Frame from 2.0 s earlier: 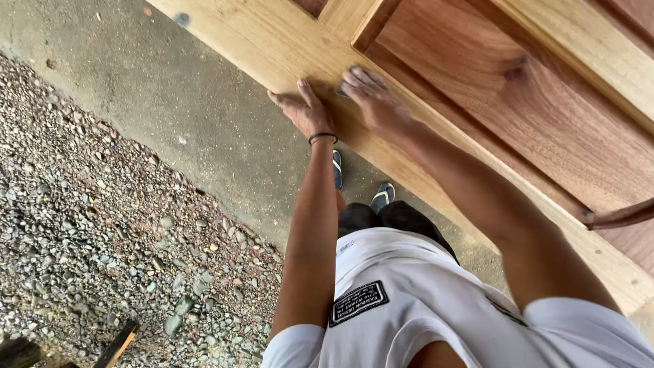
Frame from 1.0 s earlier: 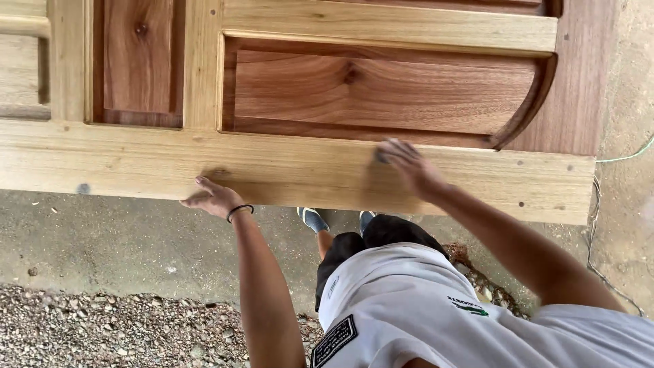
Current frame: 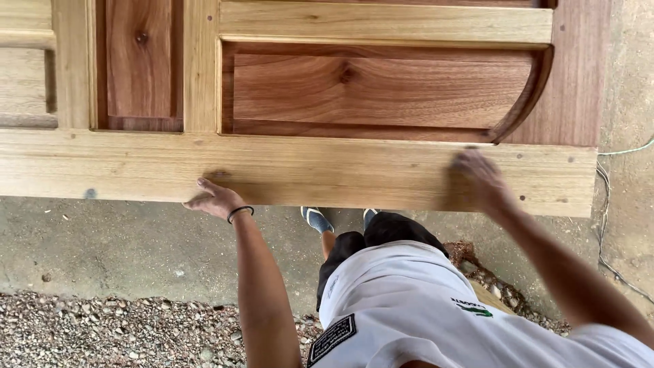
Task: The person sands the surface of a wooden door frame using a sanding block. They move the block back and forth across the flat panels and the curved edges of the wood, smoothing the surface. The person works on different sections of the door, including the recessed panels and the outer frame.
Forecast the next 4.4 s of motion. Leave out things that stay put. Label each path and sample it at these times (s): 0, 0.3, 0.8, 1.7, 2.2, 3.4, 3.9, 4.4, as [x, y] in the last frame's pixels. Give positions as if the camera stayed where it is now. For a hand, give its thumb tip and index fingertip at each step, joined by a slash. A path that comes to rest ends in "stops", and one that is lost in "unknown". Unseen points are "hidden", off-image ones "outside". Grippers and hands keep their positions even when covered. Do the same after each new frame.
small sanding block: [463, 159] [437, 165] [213, 158] [321, 178] [284, 192] [408, 200] [197, 204] [185, 203]
left hand: [198, 180]/[186, 205] [194, 179]/[184, 206] [185, 188]/[179, 206] [199, 184]/[179, 204] [180, 200]/[181, 207] [201, 206]/[187, 209] [166, 230]/[192, 206] [165, 235]/[195, 202]
right hand: [464, 174]/[453, 164] [439, 176]/[428, 168] [236, 172]/[211, 167] [335, 187]/[318, 183] [299, 200]/[281, 198] [423, 216]/[405, 207] [217, 216]/[198, 218] [198, 213]/[183, 213]

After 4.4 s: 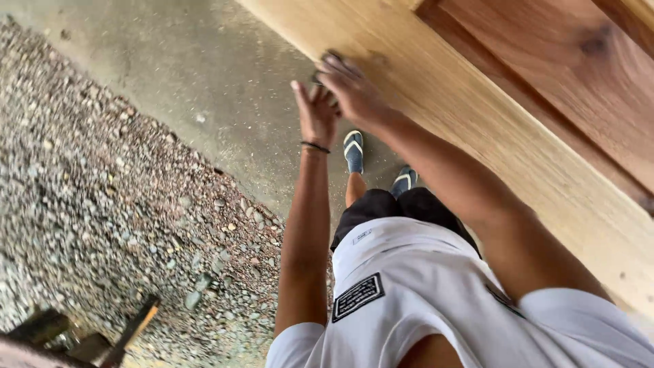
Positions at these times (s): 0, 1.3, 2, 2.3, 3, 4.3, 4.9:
small sanding block: [327, 64] [540, 212] [391, 87] [499, 171] [434, 118] [596, 192] outside
left hand: [292, 86]/[333, 70] [439, 131]/[393, 124] [355, 75]/[334, 81] [329, 68]/[329, 72] [332, 62]/[330, 68] [526, 158]/[545, 121] [542, 170]/[568, 134]
right hand: [332, 85]/[318, 74] [542, 232]/[536, 219] [390, 111]/[383, 92] [503, 193]/[492, 178] [429, 138]/[424, 122] [575, 206]/[594, 191] [637, 241]/outside

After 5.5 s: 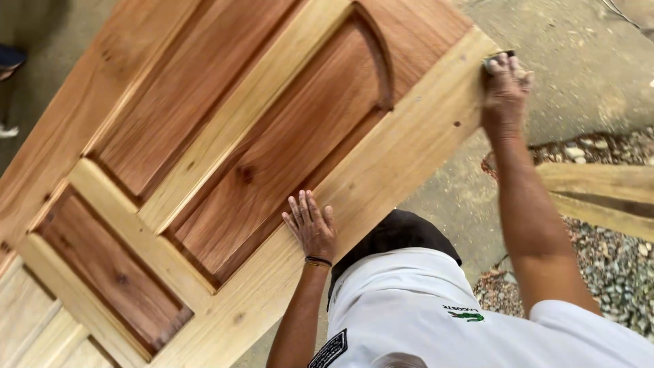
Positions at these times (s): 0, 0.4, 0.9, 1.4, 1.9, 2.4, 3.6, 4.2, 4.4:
small sanding block: [497, 60] [435, 108] [411, 107] [378, 137] [405, 100] [496, 66] [355, 145] [293, 212] [321, 176]
left hand: [329, 208]/[308, 193] [369, 172]/[353, 150] [369, 164]/[352, 149] [368, 166]/[353, 148] [364, 164]/[353, 146] [366, 159]/[358, 142] [310, 211]/[301, 203] [283, 233]/[276, 228] [256, 254]/[252, 251]
right hand: [493, 76]/[489, 66] [441, 123]/[434, 109] [427, 123]/[411, 105] [383, 153]/[377, 137] [408, 116]/[400, 97] [497, 83]/[491, 64] [373, 158]/[354, 147] [311, 221]/[294, 218] [344, 185]/[320, 181]

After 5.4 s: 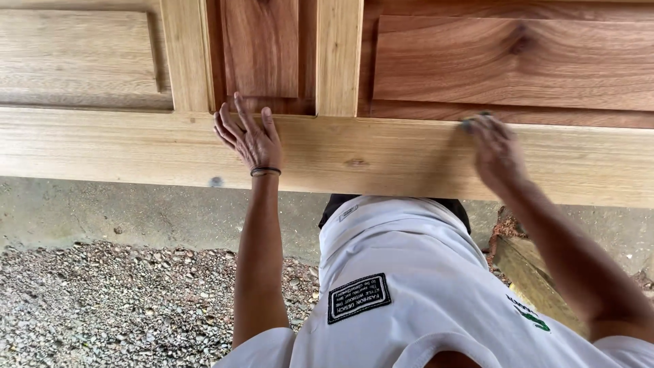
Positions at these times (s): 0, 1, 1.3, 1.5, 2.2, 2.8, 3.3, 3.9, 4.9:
small sanding block: [473, 122] [417, 127] [618, 131] [646, 131] [611, 137] [541, 130] [477, 131] [428, 124] [525, 137]
left hand: [267, 109]/[236, 95] [274, 112]/[246, 96] [367, 106]/[343, 86] [461, 128]/[456, 105] [568, 150]/[567, 128] [448, 130]/[438, 130] [316, 174]/[308, 170] [295, 165]/[271, 176] [289, 169]/[263, 181]
right hand: [481, 138]/[466, 123] [419, 141]/[416, 130] [626, 143]/[616, 135] outside/[645, 130] [624, 147]/[615, 137] [544, 138]/[530, 131] [480, 136]/[467, 129] [436, 127]/[419, 124] [541, 147]/[525, 129]

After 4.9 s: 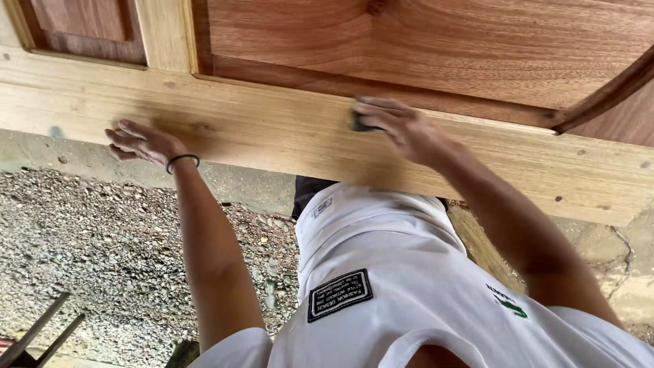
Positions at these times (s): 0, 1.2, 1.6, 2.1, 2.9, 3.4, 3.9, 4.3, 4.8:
small sanding block: [363, 118] [188, 93] [409, 124] [406, 114] [574, 152] [590, 130] [602, 100] [615, 105] outside
left hand: [121, 123]/[105, 133] [110, 126]/[104, 133] [116, 125]/[108, 129] [324, 86]/[312, 53] [479, 150]/[495, 122] [485, 153]/[501, 125] [483, 157]/[500, 124] [512, 156]/[527, 127] [553, 160]/[574, 131]
right hand: [383, 130]/[357, 109] [202, 97]/[179, 85] [425, 132]/[411, 130] [408, 135]/[401, 112] [562, 172]/[574, 149] [576, 149]/[590, 129] [586, 118]/[608, 96] [605, 125]/[620, 100] [648, 92]/outside

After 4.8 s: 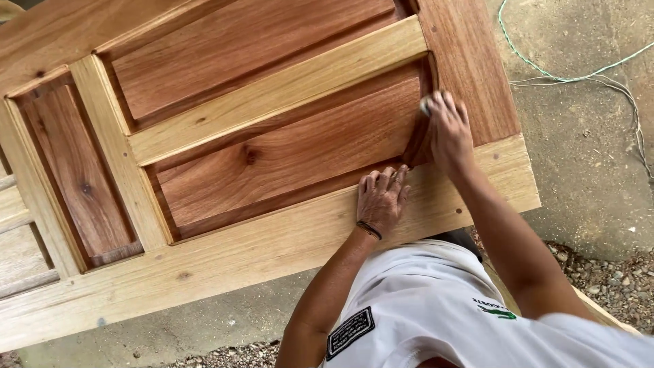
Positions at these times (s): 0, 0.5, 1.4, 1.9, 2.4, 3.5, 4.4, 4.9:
small sanding block: [427, 105] [435, 105] [431, 61] [432, 41] [470, 136] [451, 34] [501, 132] [458, 0]
left hand: [409, 189]/[405, 165] [415, 181]/[407, 165] [412, 182]/[409, 165] [415, 178]/[410, 164] [418, 180]/[410, 163] [418, 180]/[409, 164] [424, 182]/[414, 167] [418, 178]/[408, 161]
right hand: [435, 121]/[428, 103] [445, 120]/[435, 102] [437, 73]/[432, 60] [434, 50]/[436, 35] [475, 150]/[472, 131] [449, 45]/[453, 30] [503, 148]/[503, 131] [468, 21]/[458, 1]

